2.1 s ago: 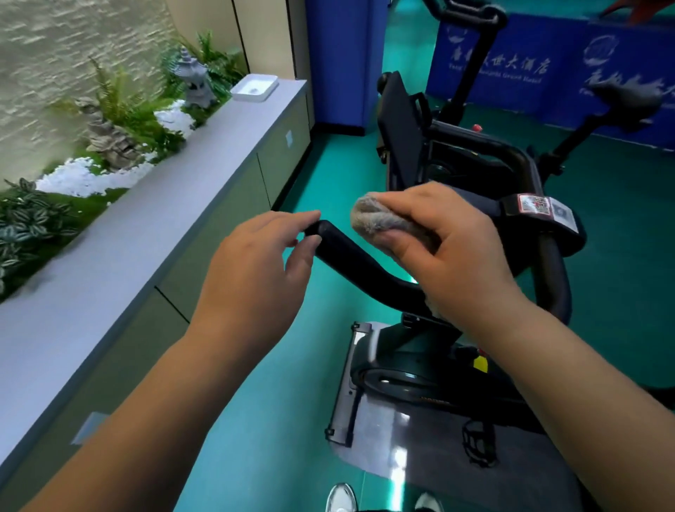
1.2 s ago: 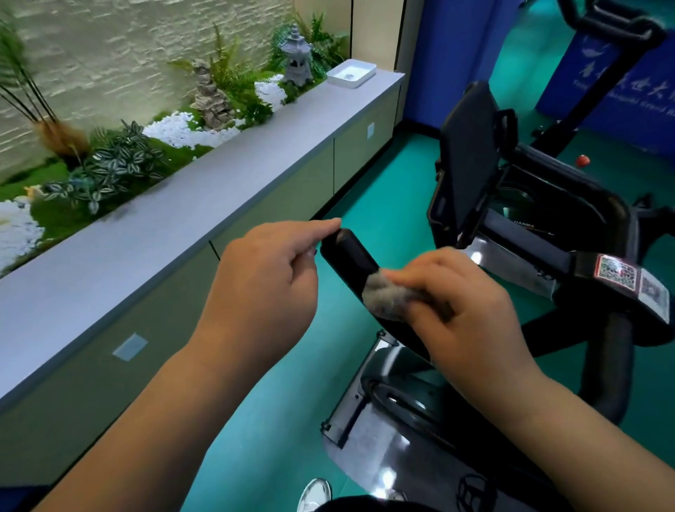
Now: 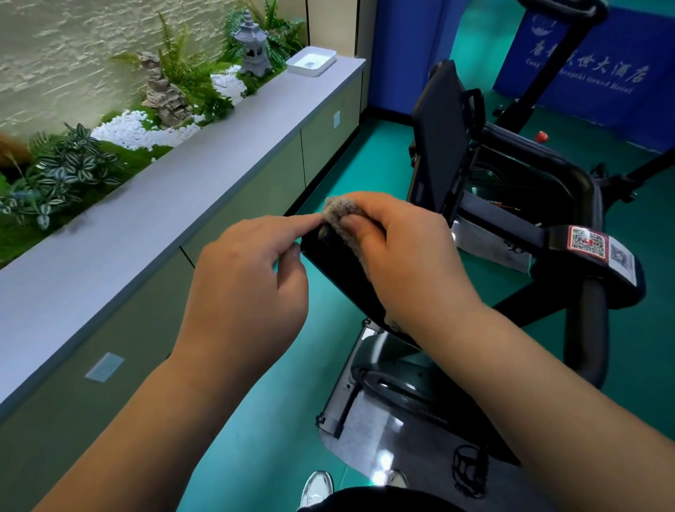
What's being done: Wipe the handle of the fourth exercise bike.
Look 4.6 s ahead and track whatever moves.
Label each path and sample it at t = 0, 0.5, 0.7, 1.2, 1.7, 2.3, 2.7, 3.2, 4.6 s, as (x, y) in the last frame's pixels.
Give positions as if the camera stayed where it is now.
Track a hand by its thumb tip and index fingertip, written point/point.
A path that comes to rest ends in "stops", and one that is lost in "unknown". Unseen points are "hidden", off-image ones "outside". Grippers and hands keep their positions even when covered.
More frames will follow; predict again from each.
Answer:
gray cleaning cloth: (352, 230) (400, 288) (436, 316) (493, 347) (468, 358) (474, 359) (542, 387) (580, 392) (616, 332)
left hand: (290, 251)/(318, 215) (312, 258)/(326, 221) (345, 265)/(354, 245) (370, 281)/(378, 267) (379, 292)/(384, 282) (425, 348)/(431, 331) (460, 364)/(457, 339) (505, 368)/(485, 347) (536, 354)/(511, 351)
right hand: (348, 212)/(329, 206) (385, 296)/(386, 257) (414, 314)/(418, 283) (471, 335)/(481, 310) (449, 346)/(466, 319) (461, 345)/(480, 319) (526, 376)/(544, 349) (571, 388)/(567, 356) (605, 328)/(595, 304)

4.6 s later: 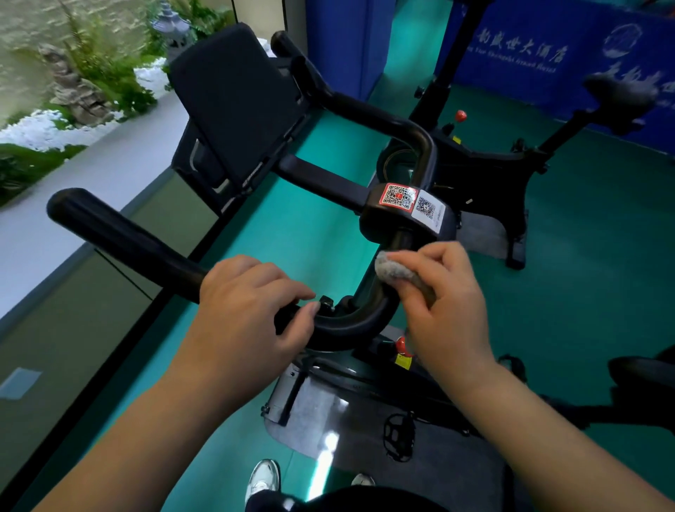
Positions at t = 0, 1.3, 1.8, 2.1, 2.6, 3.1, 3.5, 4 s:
gray cleaning cloth: (401, 274) (383, 333) (356, 365) (408, 311) (379, 243) (368, 253) (358, 280) (351, 318)
left hand: (314, 300)/(310, 303) (305, 295)/(300, 311) (304, 296)/(298, 311) (304, 297)/(298, 314) (277, 299)/(273, 295) (236, 299)/(243, 283) (216, 303)/(229, 283) (147, 276)/(165, 261)
right hand: (390, 271)/(386, 251) (402, 286)/(385, 283) (385, 311)/(366, 307) (424, 266)/(411, 267) (364, 247)/(362, 238) (366, 247)/(368, 245) (356, 275)/(366, 272) (278, 283)/(321, 293)

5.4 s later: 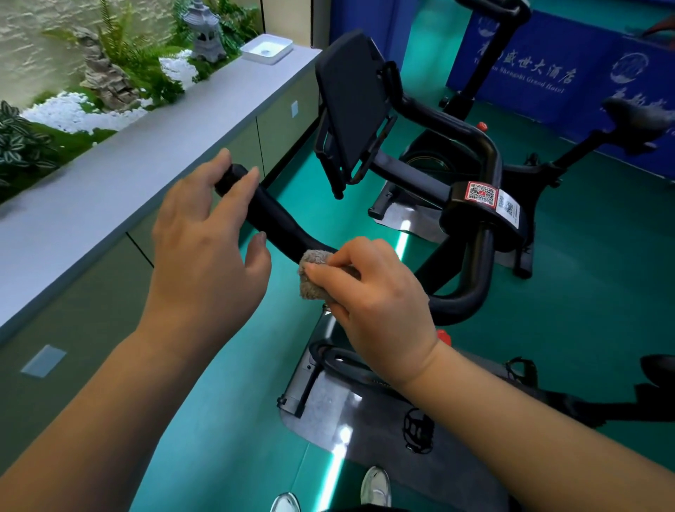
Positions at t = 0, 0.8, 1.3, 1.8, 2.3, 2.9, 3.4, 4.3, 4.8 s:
gray cleaning cloth: (319, 277) (454, 369) (358, 359) (264, 311) (290, 319) (391, 370) (377, 278) (281, 200) (293, 293)
left hand: (258, 234)/(246, 172) (294, 258)/(287, 216) (279, 256)/(282, 215) (226, 230)/(246, 180) (224, 241)/(248, 184) (246, 253)/(244, 184) (230, 233)/(225, 167) (188, 217)/(219, 165) (208, 260)/(211, 195)
right hand: (327, 274)/(322, 269) (478, 327)/(470, 321) (372, 305)/(361, 321) (272, 251)/(255, 269) (298, 258)/(274, 274) (395, 304)/(379, 306) (370, 283)/(384, 246) (270, 204)/(273, 174) (290, 301)/(283, 262)

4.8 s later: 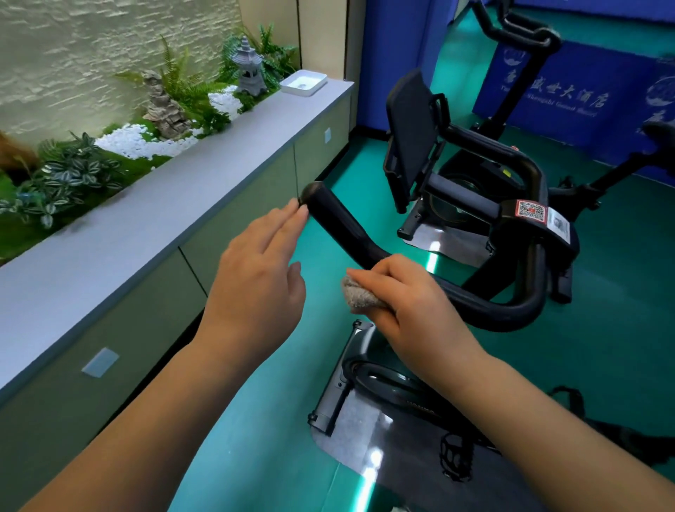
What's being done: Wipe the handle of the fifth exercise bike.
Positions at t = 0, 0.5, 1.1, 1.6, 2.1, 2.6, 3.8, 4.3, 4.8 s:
gray cleaning cloth: (363, 296) (338, 368) outside hidden hidden hidden hidden hidden hidden
left hand: (292, 263)/(298, 208) (244, 491)/(229, 428) outside unknown
right hand: (361, 302)/(353, 268) (326, 384)/(321, 371) outside unknown

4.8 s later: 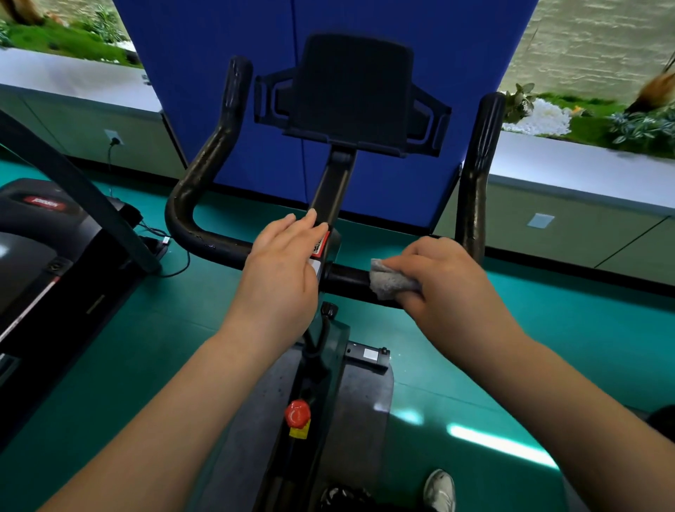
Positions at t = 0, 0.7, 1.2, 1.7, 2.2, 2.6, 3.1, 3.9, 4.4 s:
gray cleaning cloth: (392, 282) (383, 278) (398, 283) (401, 268) (363, 290) (411, 377) (361, 359) (388, 360) (451, 358)
left hand: (299, 255)/(318, 221) (301, 255)/(318, 222) (303, 256)/(319, 224) (309, 253)/(321, 226) (304, 249)/(318, 222) (306, 251)/(320, 221) (305, 251)/(319, 221) (313, 254)/(319, 222) (359, 265)/(367, 250)
right hand: (392, 286)/(377, 265) (342, 250)/(340, 248) (351, 253)/(357, 258) (377, 271)/(374, 265) (355, 284)/(366, 285) (393, 338)/(404, 333) (365, 304)/(374, 315) (388, 310)/(399, 320) (460, 303)/(466, 311)

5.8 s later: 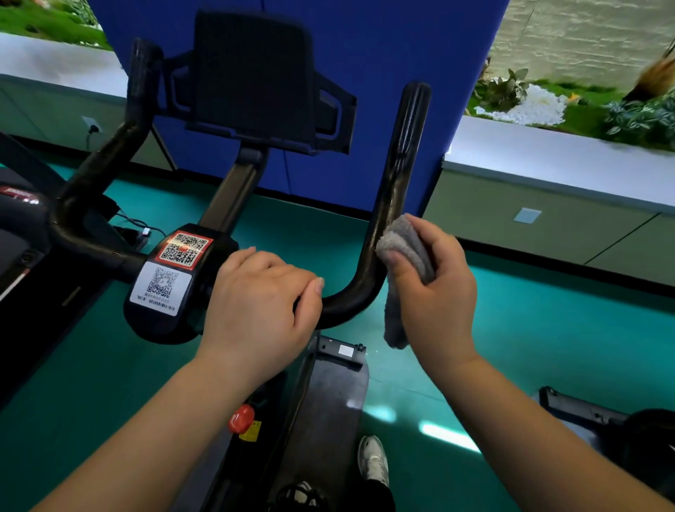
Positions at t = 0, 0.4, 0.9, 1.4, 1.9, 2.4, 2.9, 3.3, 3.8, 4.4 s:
gray cleaning cloth: (401, 269) (406, 245) (396, 218) (377, 227) (385, 266) (390, 269) (401, 241) (406, 221) (406, 177) (413, 113)
left hand: (312, 277)/(312, 294) (311, 275)/(309, 292) (311, 273)/(307, 290) (311, 274)/(306, 289) (311, 276)/(311, 291) (335, 213)/(327, 160) (348, 146)/(362, 83) (358, 133)/(353, 73) (371, 116)/(362, 95) (375, 94)/(360, 109)
right hand: (387, 253)/(404, 220) (380, 229)/(387, 204) (369, 211)/(366, 189) (351, 226)/(353, 204) (364, 251)/(369, 230) (387, 245)/(395, 218) (388, 225)/(393, 198) (381, 204)/(378, 180) (392, 170)/(393, 148) (403, 103)/(404, 79)

